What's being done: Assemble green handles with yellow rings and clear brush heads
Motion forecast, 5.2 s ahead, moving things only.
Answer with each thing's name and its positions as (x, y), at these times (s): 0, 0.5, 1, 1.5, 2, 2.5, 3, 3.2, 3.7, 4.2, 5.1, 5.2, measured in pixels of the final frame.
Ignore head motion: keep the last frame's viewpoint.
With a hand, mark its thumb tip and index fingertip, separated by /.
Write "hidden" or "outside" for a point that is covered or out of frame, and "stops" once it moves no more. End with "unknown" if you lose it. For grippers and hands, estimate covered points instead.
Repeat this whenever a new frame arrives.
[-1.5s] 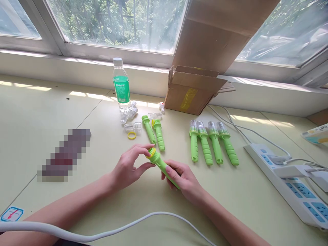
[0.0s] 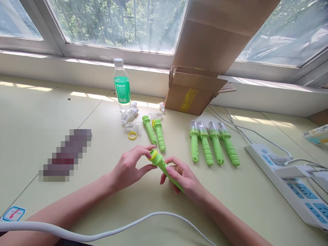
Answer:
right hand: (166, 167)/(162, 169) (163, 172)/(161, 171) (165, 169)/(156, 171) (168, 168)/(160, 173) (164, 170)/(158, 170) (162, 172)/(160, 170) (164, 168)/(160, 176) (162, 172)/(159, 169) (163, 170)/(159, 167) (166, 168)/(161, 178) (166, 170)/(159, 170) (167, 169)/(159, 176)

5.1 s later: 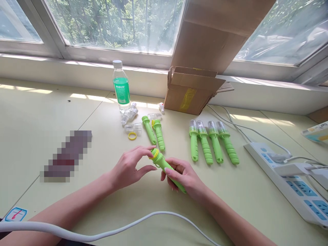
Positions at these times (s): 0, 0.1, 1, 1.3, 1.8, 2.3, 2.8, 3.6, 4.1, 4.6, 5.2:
right hand: (165, 169)/(159, 169) (166, 168)/(159, 175) (164, 169)/(160, 168) (165, 169)/(159, 172) (162, 172)/(160, 170) (165, 168)/(161, 168) (160, 175)/(161, 170) (164, 170)/(161, 170) (164, 169)/(158, 173) (161, 173)/(161, 170) (160, 173)/(162, 168)

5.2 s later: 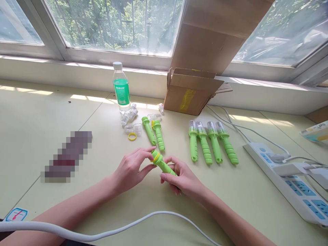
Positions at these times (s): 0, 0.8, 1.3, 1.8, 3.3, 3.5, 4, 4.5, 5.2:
right hand: (160, 174)/(161, 169) (162, 170)/(161, 170) (161, 172)/(161, 169) (164, 166)/(160, 175) (161, 173)/(163, 171) (163, 169)/(162, 180) (161, 171)/(159, 169) (159, 176)/(159, 174) (162, 170)/(157, 170)

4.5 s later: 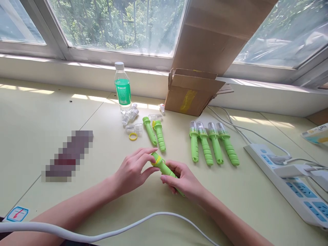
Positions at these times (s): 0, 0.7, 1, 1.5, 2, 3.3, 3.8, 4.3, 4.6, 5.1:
yellow ring: (158, 161) (157, 162) (157, 161) (157, 160) (157, 160) (157, 161) (157, 160) (163, 151) stops
left hand: (156, 169)/(154, 165) (156, 169)/(156, 165) (155, 168)/(155, 165) (156, 168)/(155, 164) (155, 166)/(153, 164) (155, 167)/(155, 164) (155, 167)/(153, 163) (152, 158)/(152, 157) (149, 151)/(151, 152) (150, 153)/(151, 154)
right hand: (160, 176)/(160, 174) (163, 171)/(158, 170) (161, 173)/(162, 171) (160, 175)/(159, 171) (164, 168)/(161, 179) (164, 169)/(161, 175) (162, 172)/(160, 169) (170, 161)/(163, 165) stops

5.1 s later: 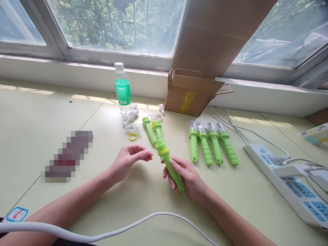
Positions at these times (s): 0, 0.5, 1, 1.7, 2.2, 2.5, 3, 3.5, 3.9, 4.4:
green plastic handle: (170, 167) (170, 167) (170, 165) (170, 165) (170, 165) (171, 163) (171, 164) (171, 163) (171, 163) (173, 155)
small white insert: (130, 117) (130, 117) (130, 117) (130, 117) (130, 117) (130, 117) (131, 116) (132, 116) (132, 115) (140, 127)
left hand: (150, 153)/(151, 154) (151, 154)/(151, 156) (151, 152)/(150, 153) (151, 153)/(149, 154) (145, 146)/(145, 146) (141, 135)/(140, 132) (143, 121)/(139, 119) (144, 118)/(137, 120) (137, 117)/(137, 117) (135, 122)/(137, 123)
right hand: (171, 161)/(163, 165) (171, 161)/(163, 165) (172, 160)/(162, 162) (172, 160)/(165, 166) (172, 161)/(164, 162) (174, 160)/(165, 162) (173, 160)/(166, 163) (173, 160)/(165, 162) (173, 160)/(164, 162) (172, 160)/(168, 158)

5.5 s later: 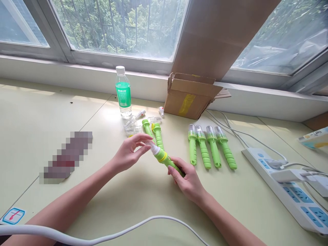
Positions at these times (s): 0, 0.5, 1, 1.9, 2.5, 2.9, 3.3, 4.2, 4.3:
small white insert: (153, 147) (153, 146) (153, 144) (152, 145) (149, 154) (147, 155) (147, 152) stops
clear plastic cap: (133, 131) (133, 131) (133, 131) (133, 133) (145, 153) (144, 153) (143, 150) (145, 149) (145, 149)
left hand: (151, 146)/(153, 140) (151, 145)/(151, 139) (138, 137)/(138, 130) (122, 126)/(129, 127) (148, 146)/(146, 150) (150, 148)/(147, 152) (150, 148)/(148, 147) (150, 147)/(150, 145) (150, 147)/(150, 145)

